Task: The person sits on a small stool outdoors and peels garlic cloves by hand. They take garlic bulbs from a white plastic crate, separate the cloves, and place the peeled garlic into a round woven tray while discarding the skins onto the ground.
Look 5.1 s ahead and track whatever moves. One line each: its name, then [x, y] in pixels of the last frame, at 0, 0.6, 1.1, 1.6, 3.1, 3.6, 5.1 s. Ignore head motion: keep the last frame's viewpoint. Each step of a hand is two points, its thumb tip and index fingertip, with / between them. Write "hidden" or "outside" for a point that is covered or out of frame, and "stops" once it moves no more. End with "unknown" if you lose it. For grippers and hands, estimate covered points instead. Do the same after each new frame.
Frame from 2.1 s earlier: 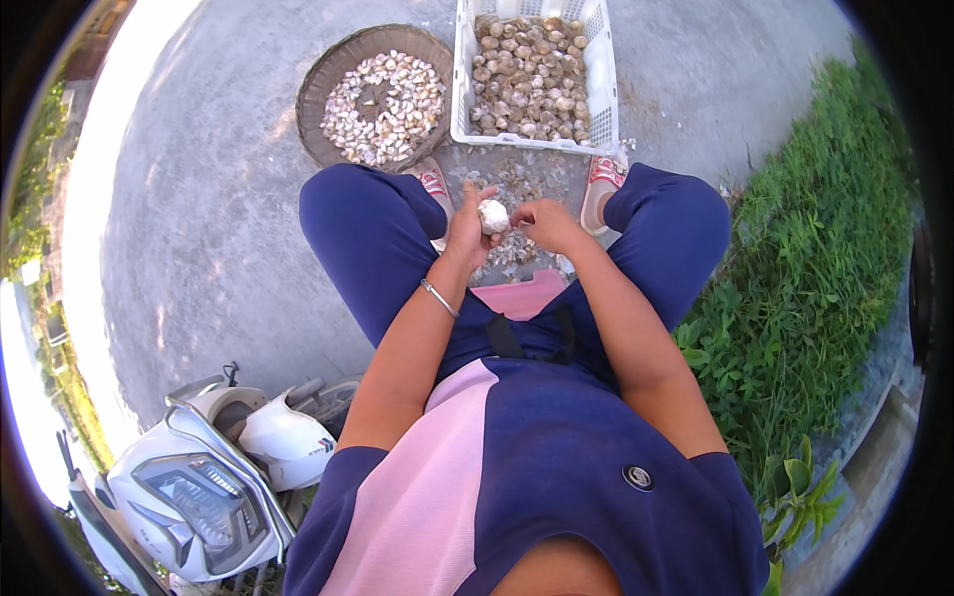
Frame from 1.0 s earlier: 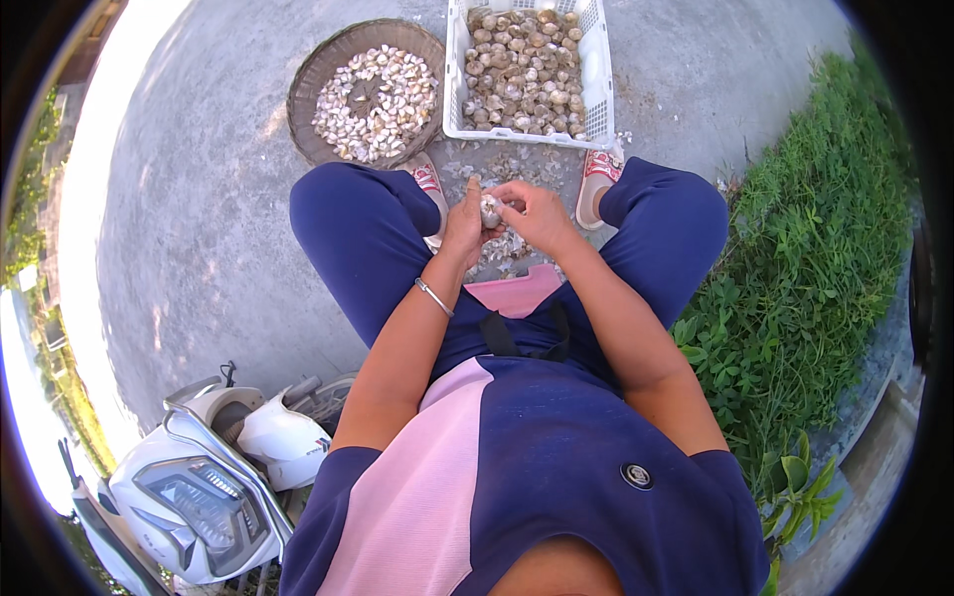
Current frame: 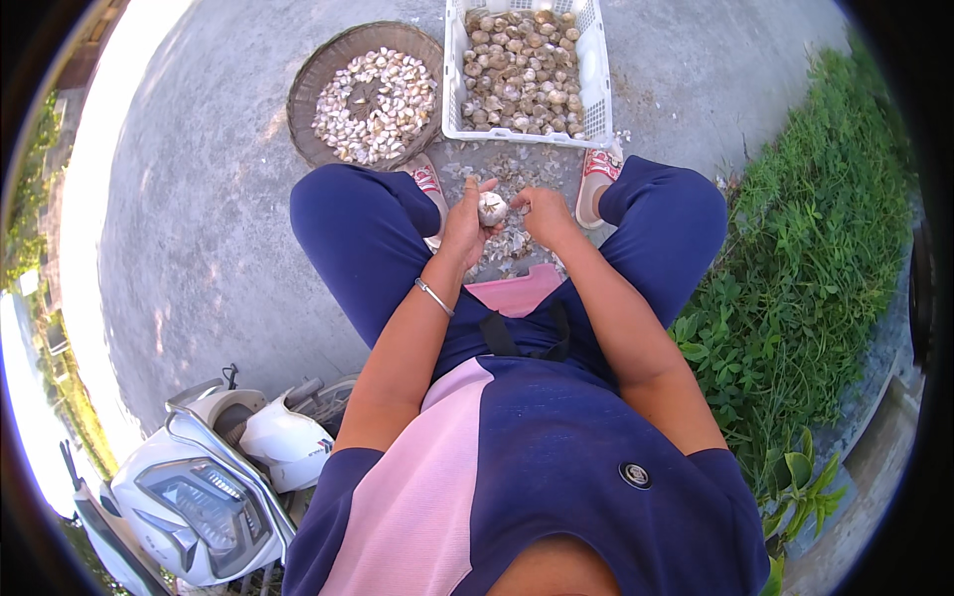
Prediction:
left hand: [468, 179]/[498, 183] [472, 179]/[499, 188] [482, 185]/[504, 208] [494, 187]/[512, 193] [467, 179]/[494, 186] [463, 179]/[502, 186] [473, 180]/[503, 195]
right hand: [525, 209]/[518, 202] [509, 204]/[503, 194] [501, 210]/[503, 206] [518, 199]/[519, 200] [494, 217]/[513, 185] [508, 208]/[495, 188] [502, 217]/[500, 208]

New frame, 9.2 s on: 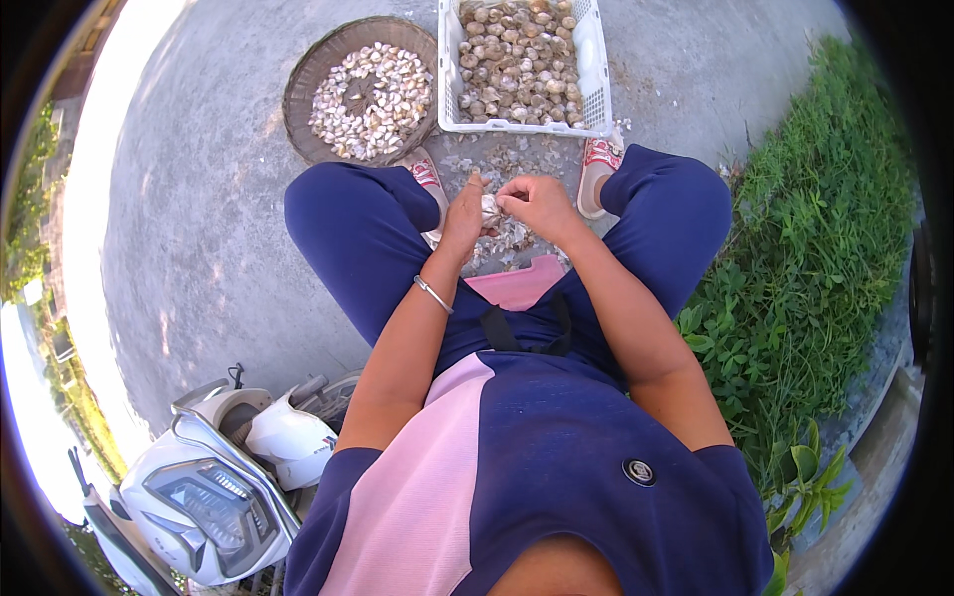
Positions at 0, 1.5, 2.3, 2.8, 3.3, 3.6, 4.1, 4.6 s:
white garlic bulb: [490, 210] [495, 221] [492, 218] [488, 225] [490, 236] [487, 232] [494, 220] [485, 209]
left hand: [473, 175]/[493, 183] [481, 182]/[498, 176] [476, 177]/[502, 186] [475, 179]/[505, 209] [479, 184]/[503, 228] [474, 178]/[503, 220] [473, 176]/[505, 196] [462, 172]/[493, 183]
right hand: [505, 202]/[503, 199] [495, 204]/[495, 205] [501, 208]/[490, 193] [500, 218]/[494, 210] [499, 225]/[495, 220] [496, 222]/[495, 218] [512, 212]/[508, 211] [496, 208]/[491, 201]

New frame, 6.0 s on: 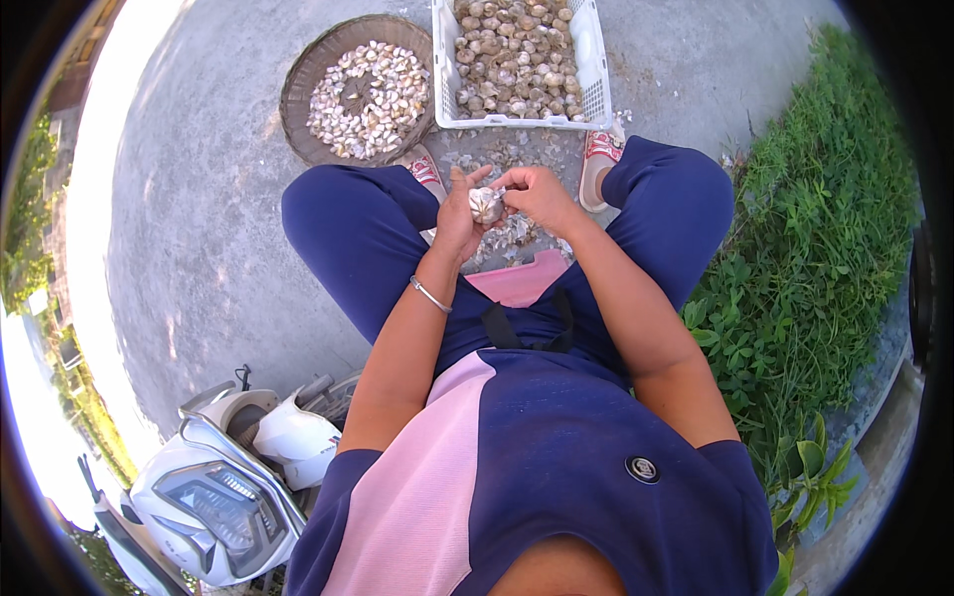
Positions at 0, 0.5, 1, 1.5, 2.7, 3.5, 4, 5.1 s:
left hand: [452, 169]/[492, 171] [457, 171]/[494, 170] [447, 172]/[480, 170] [464, 171]/[498, 200] [470, 173]/[497, 198] [469, 175]/[492, 195] stops

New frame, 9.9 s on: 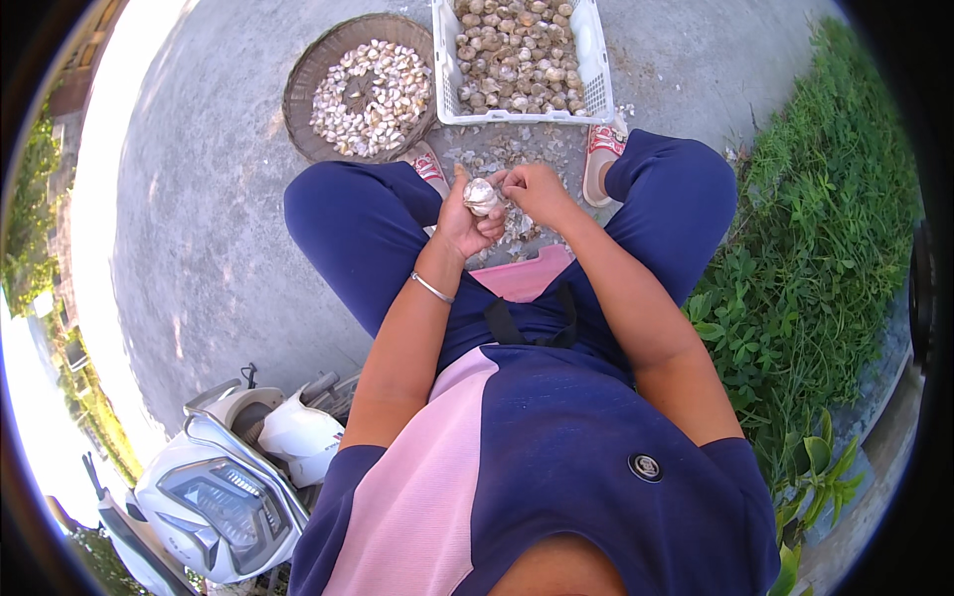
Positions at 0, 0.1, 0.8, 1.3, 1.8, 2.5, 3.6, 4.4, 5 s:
white garlic bulb: [480, 197] [477, 195] [477, 190] [492, 172] [502, 158] [480, 28] [489, 2] [477, 4] [477, 20]
left hand: [455, 165]/[502, 181] [451, 166]/[499, 175] [447, 168]/[492, 177] [456, 168]/[506, 185] [452, 162]/[478, 170] outside/[511, 20] outside outside outside/[497, 12]
right hand: [501, 191]/[503, 189] [503, 196]/[506, 192] [511, 189]/[504, 174] [498, 179]/[490, 165] [505, 177]/[494, 143] [502, 28]/outside [510, 2]/outside [503, 6]/outside [491, 19]/outside

